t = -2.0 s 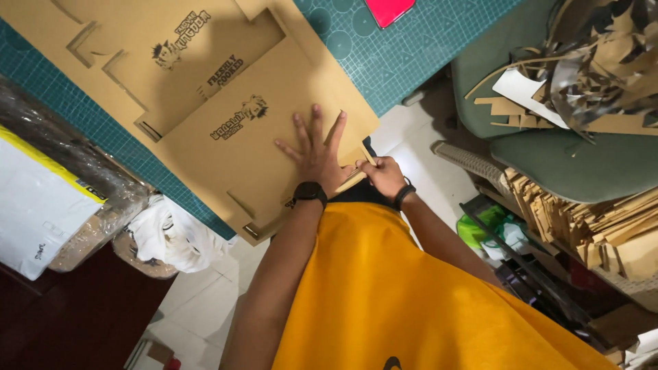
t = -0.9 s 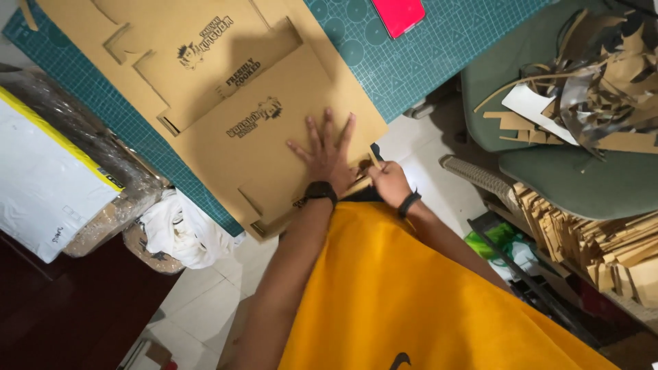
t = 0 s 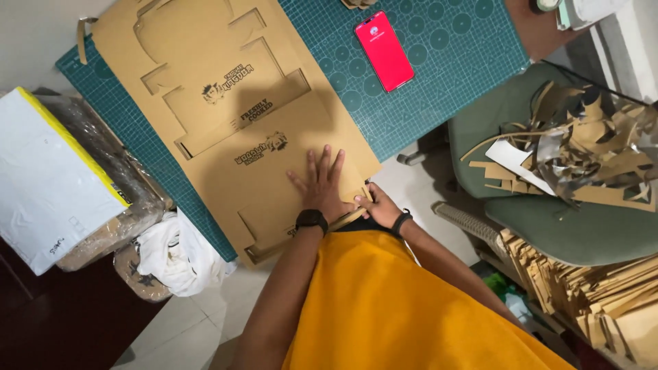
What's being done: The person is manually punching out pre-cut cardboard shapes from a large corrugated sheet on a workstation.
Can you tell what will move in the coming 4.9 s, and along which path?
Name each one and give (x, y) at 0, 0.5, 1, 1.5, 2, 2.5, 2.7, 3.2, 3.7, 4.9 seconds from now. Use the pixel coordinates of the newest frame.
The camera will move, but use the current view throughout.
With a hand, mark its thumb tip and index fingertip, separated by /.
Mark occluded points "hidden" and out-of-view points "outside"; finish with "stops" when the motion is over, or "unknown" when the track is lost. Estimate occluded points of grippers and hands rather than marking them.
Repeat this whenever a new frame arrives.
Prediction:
left hand: (353, 206)/(340, 151) (346, 209)/(342, 153) (345, 206)/(342, 151) (347, 209)/(344, 154) (352, 206)/(342, 154) (349, 210)/(347, 157) (347, 207)/(347, 156) (344, 209)/(343, 158) (347, 206)/(324, 153) (353, 207)/(327, 154)
right hand: (355, 196)/(358, 194) (354, 196)/(356, 188) (354, 206)/(358, 193) (360, 205)/(362, 198) (359, 203)/(368, 191) (361, 204)/(366, 190) (360, 202)/(366, 186) (360, 202)/(365, 191) (350, 180)/(365, 177) (349, 179)/(362, 182)

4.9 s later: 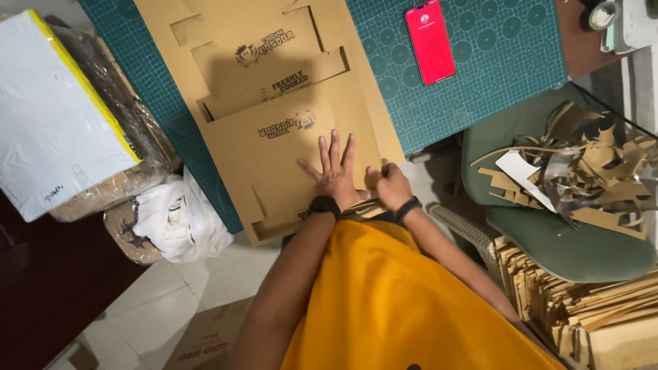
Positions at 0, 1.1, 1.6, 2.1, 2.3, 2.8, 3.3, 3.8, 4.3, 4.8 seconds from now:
left hand: (369, 196)/(352, 138) (358, 183)/(321, 121) (350, 173)/(324, 112) (340, 173)/(322, 109) (347, 175)/(320, 108) (351, 164)/(322, 110) (350, 178)/(320, 110) (320, 113)/(264, 81) stops
right hand: (368, 168)/(379, 173) (346, 154)/(359, 162) (344, 159)/(348, 157) (372, 119)/(353, 156) (370, 122)/(361, 158) (362, 128)/(352, 156) (359, 131)/(377, 125) (357, 111)/(369, 115) (362, 112)/(371, 111) (346, 115)/(360, 106)

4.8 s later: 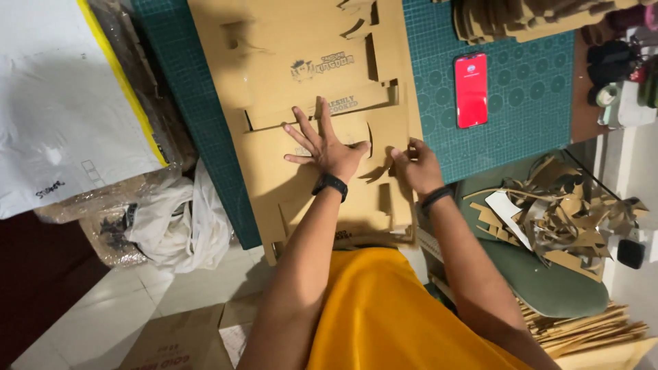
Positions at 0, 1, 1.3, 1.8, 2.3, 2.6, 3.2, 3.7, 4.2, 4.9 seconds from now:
left hand: (368, 145)/(320, 101) (386, 164)/(358, 104) (383, 160)/(355, 107) (385, 162)/(361, 105) (390, 163)/(361, 105) (389, 163)/(360, 107) (395, 164)/(360, 105) (391, 162)/(358, 107) (384, 160)/(359, 106) (394, 170)/(361, 106)
right hand: (388, 149)/(398, 141) (384, 176)/(386, 177) (389, 168)/(389, 178) (396, 168)/(390, 178) (385, 180)/(386, 177) (380, 180)/(394, 182) (389, 179)/(407, 167) (384, 157)/(398, 147) (380, 161)/(398, 152) (380, 154)/(395, 162)

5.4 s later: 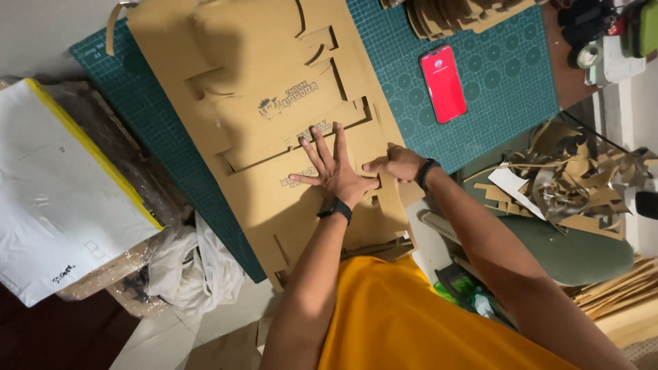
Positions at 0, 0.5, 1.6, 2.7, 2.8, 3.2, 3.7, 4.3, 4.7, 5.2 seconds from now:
stack of die-cut printed cardboard sheets: (293, 135) (295, 139) (296, 135) (298, 133) (301, 134) (277, 148) (300, 134) (291, 144) (291, 141) (290, 137)
left hand: (380, 180)/(336, 125) (372, 180)/(337, 129) (364, 176)/(336, 129) (364, 190)/(343, 149) (360, 188)/(348, 166) (364, 181)/(348, 151) (252, 193)/(232, 189) (258, 190)/(248, 189) (247, 185)/(239, 180) (249, 186)/(229, 188)
right hand: (365, 167)/(381, 163) (363, 168)/(382, 169) (375, 177)/(381, 175) (372, 152)/(372, 152) (367, 154)/(368, 152) (309, 219)/(317, 186) (377, 149)/(377, 151) (337, 169)/(334, 170) (270, 190)/(289, 203) (268, 192)/(282, 202)

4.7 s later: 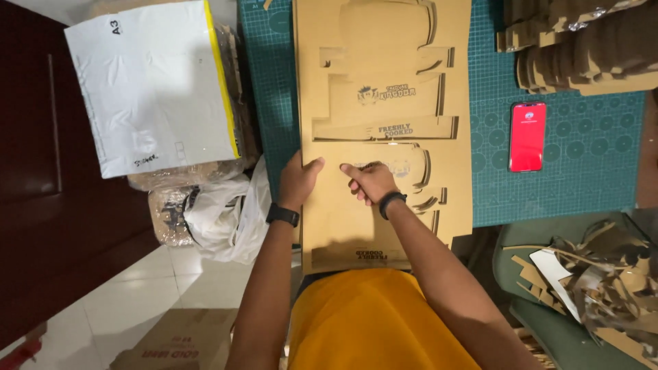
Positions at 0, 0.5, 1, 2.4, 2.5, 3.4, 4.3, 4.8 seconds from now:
stack of die-cut printed cardboard sheets: (378, 134) (377, 132) (379, 133) (379, 138) (377, 136) (378, 133) (361, 130) (356, 137)
left hand: (326, 156)/(317, 152) (321, 161)/(302, 158) (319, 163)/(303, 161) (347, 145)/(349, 122) (374, 149)/(380, 128) (377, 157)/(374, 147) (347, 135)/(334, 111) (318, 169)/(303, 161)
right hand: (342, 169)/(352, 188) (340, 169)/(347, 184) (342, 168)/(348, 183) (345, 174)/(351, 187) (348, 173)/(357, 183) (359, 168)/(357, 186) (358, 167)/(350, 187) (348, 165)/(351, 188)

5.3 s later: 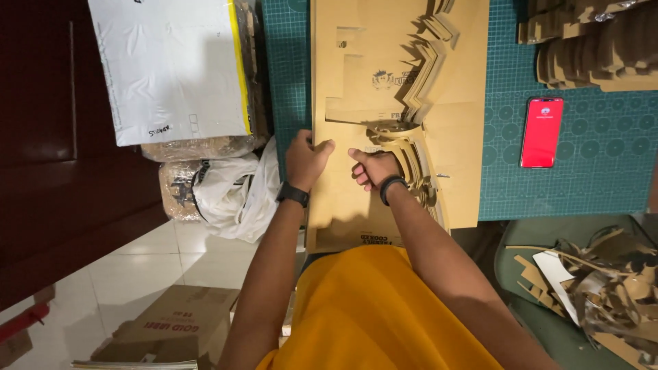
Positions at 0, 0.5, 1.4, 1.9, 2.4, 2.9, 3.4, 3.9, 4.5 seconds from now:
stack of die-cut printed cardboard sheets: (372, 118) (370, 118) (373, 116) (381, 119) (385, 122) (385, 122) (387, 120) stops
left hand: (337, 145)/(318, 138) (333, 156)/(315, 139) (345, 130)/(338, 134) (367, 173)/(354, 177) (324, 179)/(315, 162) (321, 179)/(312, 167) (324, 178)/(312, 166) (321, 174)/(316, 177) (327, 177)/(320, 181)
right hand: (348, 152)/(354, 172) (349, 151)/(354, 172) (352, 144)/(358, 166) (370, 161)/(372, 165) (343, 173)/(347, 190) (332, 181)/(340, 193) (335, 180)/(341, 188) stops

